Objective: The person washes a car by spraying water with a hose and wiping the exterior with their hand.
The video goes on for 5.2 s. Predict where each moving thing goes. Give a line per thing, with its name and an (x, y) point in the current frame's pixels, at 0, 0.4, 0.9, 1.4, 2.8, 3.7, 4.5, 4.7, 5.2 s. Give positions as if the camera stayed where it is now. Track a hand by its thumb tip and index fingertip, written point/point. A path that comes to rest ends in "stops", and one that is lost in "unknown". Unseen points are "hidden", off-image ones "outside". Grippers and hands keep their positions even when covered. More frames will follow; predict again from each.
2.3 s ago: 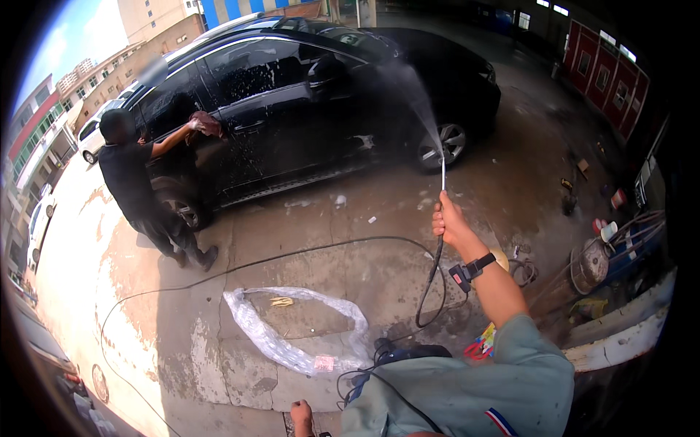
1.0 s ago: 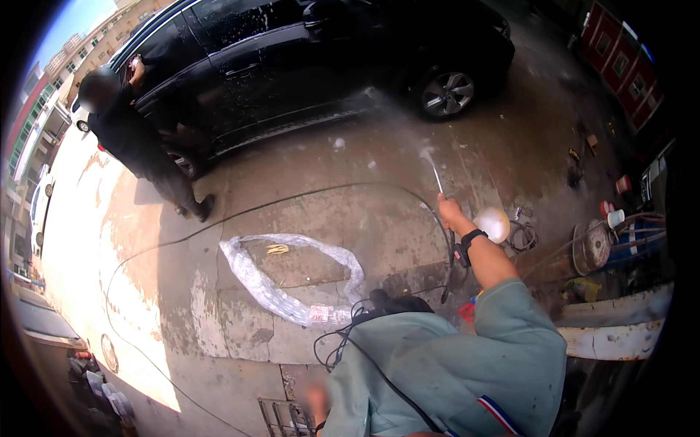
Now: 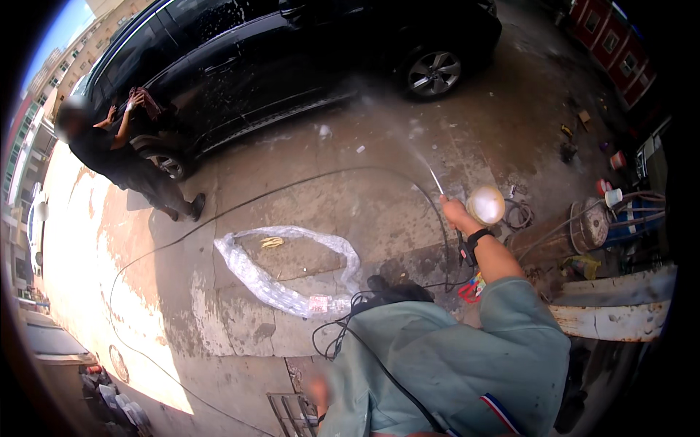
metal spray wand with black hose: (440, 189) (437, 186) (423, 189) (421, 191) (415, 203) (437, 210) (421, 208) (419, 199) (425, 158)
left hand: (322, 374)/(318, 371) (328, 379)/(331, 385) (333, 380)/(334, 384) (336, 380)/(337, 383) (341, 381)/(342, 385) (342, 384)/(344, 387) (342, 382)/(343, 386) stops
right hand: (444, 192)/(445, 207) (436, 195)/(439, 210) (426, 194)/(429, 206) (427, 195)/(431, 209) (419, 209)/(427, 223) (438, 216)/(439, 232) (422, 217)/(429, 230) (420, 208)/(427, 222) (427, 167)/(429, 182)

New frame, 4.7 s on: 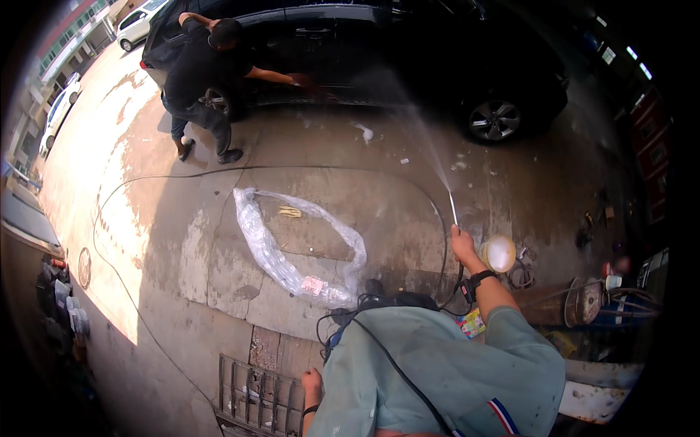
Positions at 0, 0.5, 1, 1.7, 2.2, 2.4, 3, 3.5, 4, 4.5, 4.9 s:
metal spray wand with black hose: (455, 216) (474, 182) (484, 210) (427, 213) (361, 209) (348, 203) (279, 221) (266, 152) (244, 61) (251, 63) (222, 73)
left hand: (313, 367)/(311, 371) (315, 363)/(314, 368) (312, 373)/(312, 377) (301, 384)/(307, 390) (222, 361)/(229, 365) (209, 347)/(215, 352) (168, 288)/(171, 294) (180, 250)/(180, 253) unknown
right hand: (454, 224)/(454, 240) (474, 190)/(469, 204) (480, 213)/(473, 225) (419, 212)/(409, 222) (353, 209)/(343, 216) (342, 204)/(331, 212) (276, 226)/(269, 240) (264, 160)/(259, 178) (243, 68)/(242, 88) (250, 70)/(246, 89) (220, 81)/(220, 101)

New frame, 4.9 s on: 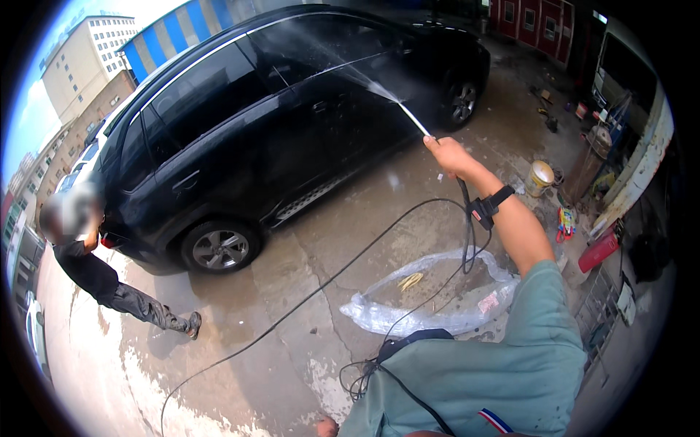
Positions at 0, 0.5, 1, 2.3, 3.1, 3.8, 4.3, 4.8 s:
metal spray wand with black hose: (421, 128) (444, 152) (466, 153) (478, 166) (470, 159) (460, 156) (475, 165) (443, 188)
right hand: (429, 135)/(441, 158) (450, 159)/(458, 178) (467, 160)/(473, 180) (481, 173)/(487, 190) (470, 166)/(474, 185) (463, 165)/(467, 184) (476, 171)/(477, 188) (449, 195)/(457, 214)

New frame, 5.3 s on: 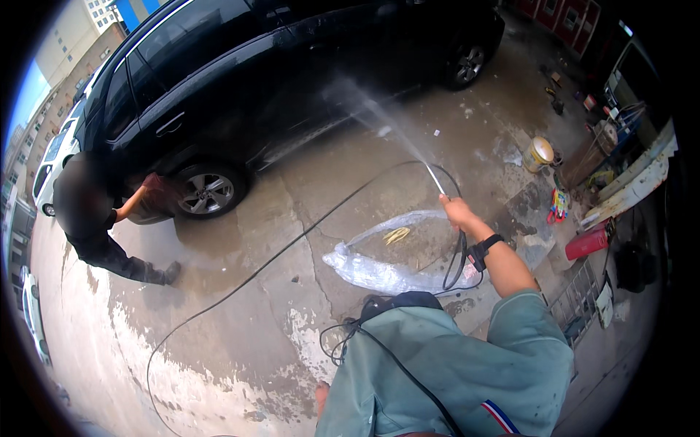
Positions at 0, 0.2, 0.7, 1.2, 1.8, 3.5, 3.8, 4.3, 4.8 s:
metal spray wand with black hose: (440, 188) (438, 199) (466, 170) (440, 164) (428, 146) (450, 190) (449, 214) (463, 241) (483, 237)
left hand: (321, 379)/(325, 386) (319, 381)/(323, 387) (318, 377)/(321, 384) (317, 375)/(320, 383) (328, 382)/(329, 385) (340, 388)/(342, 389) (331, 388)/(331, 389) (317, 380)/(316, 382) (270, 344)/(274, 344)
right hand: (442, 192)/(446, 212) (441, 206)/(446, 224) (464, 178)/(462, 198) (445, 174)/(448, 192) (430, 157)/(437, 173) (447, 198)/(449, 213) (450, 224)/(450, 237) (465, 250)/(463, 266) (484, 249)/(477, 262)

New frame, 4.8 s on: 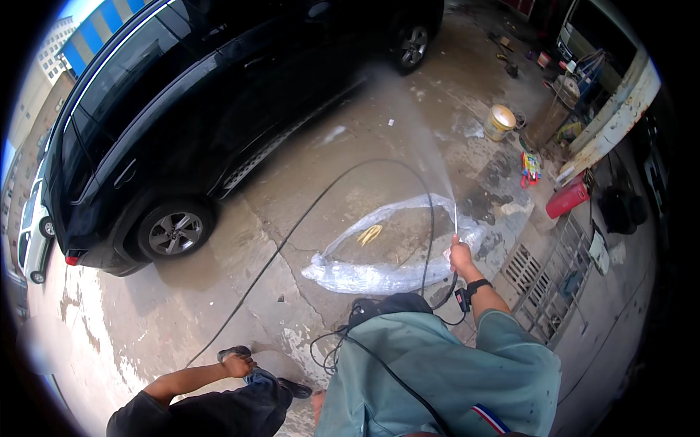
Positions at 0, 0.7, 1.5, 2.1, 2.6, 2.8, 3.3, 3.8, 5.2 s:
metal spray wand with black hose: (456, 225) (436, 229) (426, 227) (415, 253) (407, 239) (395, 221) (365, 162) (374, 220) (289, 210)
left hand: (268, 369)/(271, 368) (316, 387)/(315, 385) (319, 389)/(321, 393) (319, 390)/(321, 394) (321, 388)/(322, 391) (321, 389)/(323, 391) (331, 388)/(333, 392) (340, 395)/(344, 399) (343, 394)/(348, 396)
right hand: (460, 236)/(455, 251) (439, 235)/(441, 251) (430, 233)/(429, 250) (420, 259)/(427, 269) (413, 247)/(420, 255) (403, 232)/(412, 240) (370, 176)/(384, 189) (379, 225)/(394, 234) (295, 218)/(315, 218)

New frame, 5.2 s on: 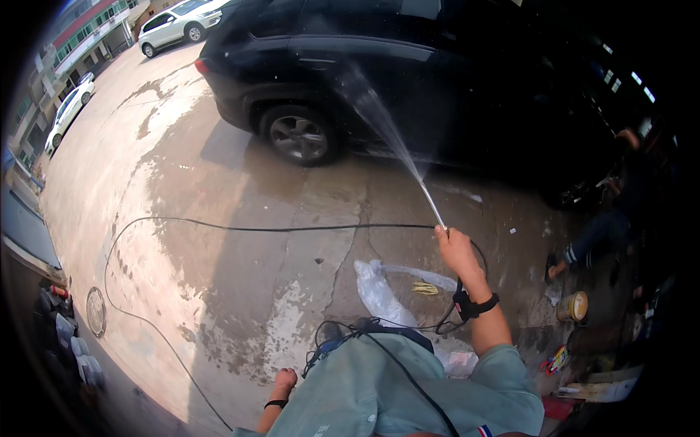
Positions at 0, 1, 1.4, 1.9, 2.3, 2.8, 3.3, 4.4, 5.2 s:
metal spray wand with black hose: (437, 216) (374, 203) (452, 168) (465, 213) (481, 267) (442, 277) (463, 294) (375, 224) (450, 289)
left hand: (290, 367)/(289, 372) (290, 372)/(289, 378) (286, 362)/(285, 368) (283, 360)/(280, 366) (279, 364)/(275, 371) (279, 353)/(279, 359) (276, 372)/(273, 377) (285, 374)/(285, 380) (280, 346)/(280, 352)
right hand: (439, 225)/(445, 238) (379, 215)/(391, 225) (451, 177)/(452, 194) (466, 223)/(464, 238) (476, 274)/(470, 287) (446, 285)/(443, 303) (461, 299)/(455, 314) (381, 235)/(393, 244) (447, 297)/(442, 308)

